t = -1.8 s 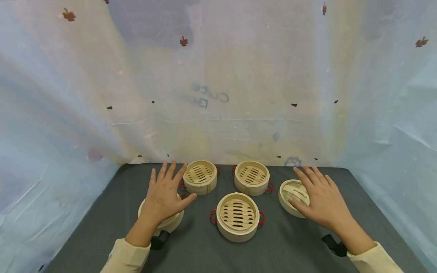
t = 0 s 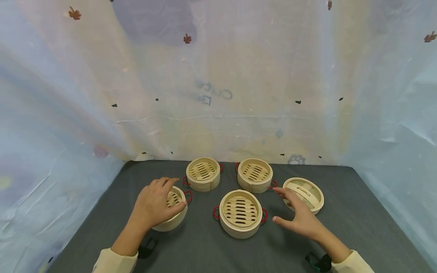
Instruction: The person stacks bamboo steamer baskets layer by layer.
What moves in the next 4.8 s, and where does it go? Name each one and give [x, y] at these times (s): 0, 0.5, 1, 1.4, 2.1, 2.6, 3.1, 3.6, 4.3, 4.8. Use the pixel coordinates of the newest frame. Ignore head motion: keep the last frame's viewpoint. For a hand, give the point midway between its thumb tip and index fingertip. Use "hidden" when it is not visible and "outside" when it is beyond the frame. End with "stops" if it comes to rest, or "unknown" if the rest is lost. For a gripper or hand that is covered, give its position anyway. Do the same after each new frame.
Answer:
bamboo steamer basket with red handles: [167, 207] [167, 207] [167, 207] [167, 207] [166, 206] [166, 205] [166, 205] [167, 200] [179, 191] [187, 191]
left hand: [179, 192] [176, 203] [173, 212] [172, 215] [170, 219] [171, 218] [172, 217] [172, 212] [180, 206] [187, 204]
right hand: [270, 203] [265, 206] [259, 211] [257, 212] stops

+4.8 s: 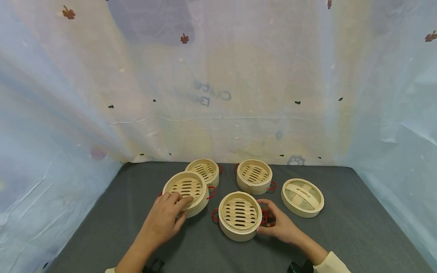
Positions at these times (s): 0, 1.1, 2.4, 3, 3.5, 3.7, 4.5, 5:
bamboo steamer basket with red handles: [186, 193] [210, 189] [232, 197] [235, 201] [238, 203] [239, 204] stops
left hand: [186, 207] [209, 204] [231, 215] [234, 217] [237, 219] [238, 220] [241, 222] [241, 223]

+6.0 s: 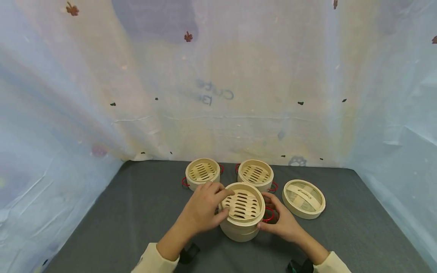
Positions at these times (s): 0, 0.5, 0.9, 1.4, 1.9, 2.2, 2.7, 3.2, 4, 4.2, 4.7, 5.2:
left hand: [228, 202] [216, 188] [211, 182] [206, 179] [205, 180] stops

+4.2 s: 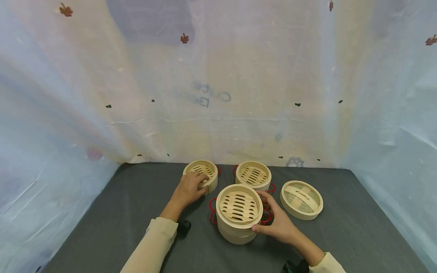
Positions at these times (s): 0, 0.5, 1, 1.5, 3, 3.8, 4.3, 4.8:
bamboo steamer basket with red handles: [201, 176] [200, 176] [200, 176] [200, 176] [208, 168] [214, 170] [224, 178] [231, 186]
left hand: [204, 185] [203, 185] [204, 185] [204, 185] [210, 179] [216, 183] [225, 191] [232, 203]

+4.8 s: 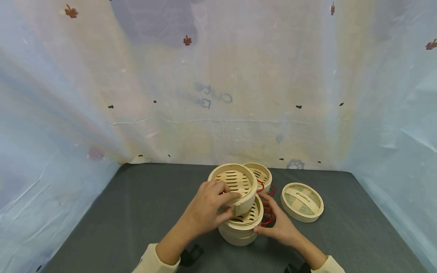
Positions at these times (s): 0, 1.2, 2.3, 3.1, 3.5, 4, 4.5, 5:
bamboo steamer basket with red handles: [232, 187] [242, 199] stops
left hand: [233, 204] [240, 216] [240, 218] [232, 200] stops
right hand: [254, 210] [255, 211] [255, 211] [264, 211] [277, 203] [278, 194] [267, 186] [256, 185]

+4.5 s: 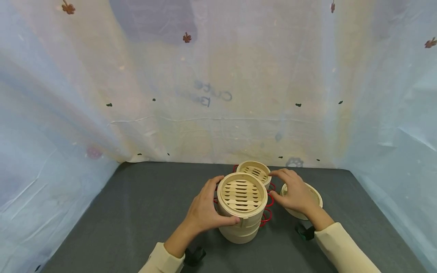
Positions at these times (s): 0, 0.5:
right hand: [267, 184] [256, 183]

